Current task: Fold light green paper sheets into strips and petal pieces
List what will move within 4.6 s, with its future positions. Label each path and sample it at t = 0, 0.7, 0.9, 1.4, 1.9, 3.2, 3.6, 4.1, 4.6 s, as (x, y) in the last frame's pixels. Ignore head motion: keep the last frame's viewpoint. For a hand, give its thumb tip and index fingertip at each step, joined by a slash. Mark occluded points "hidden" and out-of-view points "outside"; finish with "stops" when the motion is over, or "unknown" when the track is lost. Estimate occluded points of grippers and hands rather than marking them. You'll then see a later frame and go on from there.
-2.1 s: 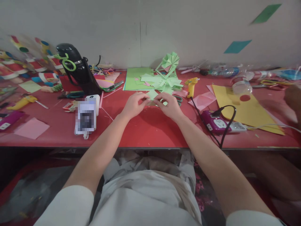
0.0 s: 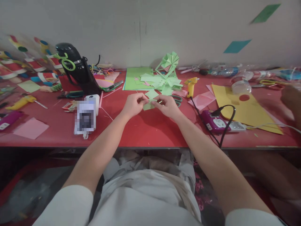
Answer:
small folded light green paper: (149, 105) (153, 100) (151, 98) (152, 103) (151, 102) (155, 102) (154, 104) (155, 104) (153, 100)
left hand: (148, 101)/(147, 103) (146, 98)/(145, 99) (148, 100)/(146, 99) (151, 105)/(152, 102) (149, 106)/(153, 100) (152, 107)/(158, 98) (146, 107)/(156, 94) (153, 110)/(157, 97) (150, 109)/(155, 95)
right hand: (151, 102)/(153, 104) (157, 95)/(164, 98) (149, 103)/(153, 105) (150, 102)/(155, 106) (153, 106)/(157, 107) (157, 104)/(160, 106) (154, 104)/(154, 106) (154, 102)/(156, 103) (157, 98)/(158, 100)

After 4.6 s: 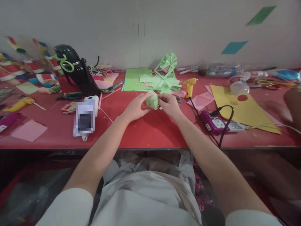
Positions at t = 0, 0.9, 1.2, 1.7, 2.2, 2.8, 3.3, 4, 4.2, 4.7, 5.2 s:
small folded light green paper: (152, 101) (152, 105) (153, 105) (153, 108) (151, 107) (154, 107) (153, 107) (155, 110) (156, 111) (157, 106) (156, 103)
left hand: (149, 109)/(154, 95) (153, 100)/(153, 106) (152, 98)/(152, 105) (155, 103)/(152, 106) (153, 99)/(152, 105) (152, 104)/(149, 108) (150, 103)/(149, 106) (152, 108)/(150, 110) (153, 110)/(150, 112) (152, 105)/(151, 104) (153, 103)/(150, 102)
right hand: (156, 99)/(157, 101) (154, 102)/(153, 103) (153, 101)/(153, 103) (155, 108)/(152, 106) (154, 103)/(152, 99) (152, 102)/(151, 105) (153, 101)/(154, 104) (151, 104)/(154, 108) (152, 104)/(156, 108) (155, 98)/(157, 103) (156, 95)/(158, 101)

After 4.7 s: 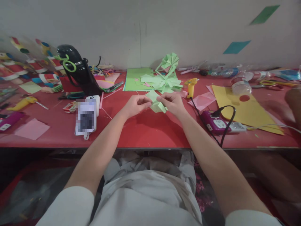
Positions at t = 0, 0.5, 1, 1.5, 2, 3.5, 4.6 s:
small folded light green paper: (158, 105) (157, 103) (156, 103) (153, 102) (151, 105) (151, 104) (152, 102)
left hand: (153, 105)/(152, 104) (154, 103)/(151, 102) (155, 103)/(152, 102) (152, 99)/(149, 98) (151, 100)/(150, 102) (150, 101)/(149, 101) (150, 101)/(148, 97)

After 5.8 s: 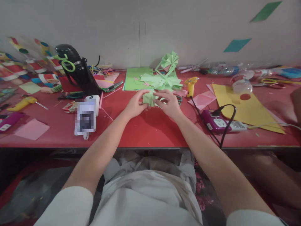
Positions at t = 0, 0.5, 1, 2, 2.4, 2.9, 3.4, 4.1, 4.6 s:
left hand: (148, 105)/(150, 93) (152, 99)/(151, 97) (150, 102)/(154, 94) (148, 98)/(152, 98) (149, 99)/(151, 98) (150, 100)/(152, 100) (148, 100)/(149, 102) (147, 99)/(147, 100) (146, 99)/(145, 98)
right hand: (153, 100)/(152, 96) (151, 102)/(155, 100) (151, 102)/(154, 104) (152, 100)/(153, 102) (152, 100)/(154, 100) (151, 101)/(154, 102) (151, 102)/(152, 102) (152, 101)/(152, 103) (153, 100)/(153, 100)

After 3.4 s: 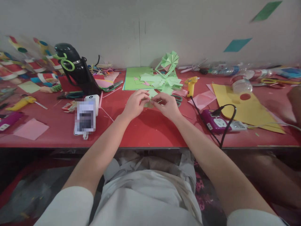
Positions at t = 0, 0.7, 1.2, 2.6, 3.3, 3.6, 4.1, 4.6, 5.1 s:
left hand: (149, 100)/(150, 101) (147, 99)/(147, 100) (146, 99)/(145, 98) (148, 99)/(148, 102) (150, 102)/(150, 102) (150, 103)/(149, 103) (149, 106)/(151, 105) (151, 104)/(150, 102) (152, 99)/(149, 102)
right hand: (151, 102)/(152, 102) (152, 100)/(152, 102) (153, 99)/(153, 100) (154, 97)/(154, 95) (154, 100)/(152, 102) (153, 101)/(152, 103) (152, 101)/(152, 105) (154, 101)/(153, 104) (156, 101)/(154, 102)

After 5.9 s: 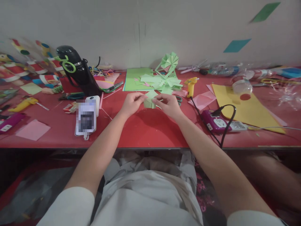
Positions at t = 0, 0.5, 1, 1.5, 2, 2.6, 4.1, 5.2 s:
small folded light green paper: (150, 102) (149, 102) (148, 101) (146, 104) (151, 109) (149, 107) (151, 98) (148, 105)
left hand: (148, 95)/(147, 100) (147, 97)/(145, 100) (149, 97)/(147, 100) (148, 97)/(146, 100) (154, 103)/(148, 108) (151, 101)/(147, 106) (151, 101)/(146, 99) (149, 102)/(148, 102)
right hand: (152, 100)/(153, 102) (150, 102)/(156, 106) (149, 104)/(154, 108) (147, 106)/(152, 110) (151, 101)/(155, 107) (150, 102)/(156, 108) (149, 103)/(157, 108) (149, 106)/(155, 113)

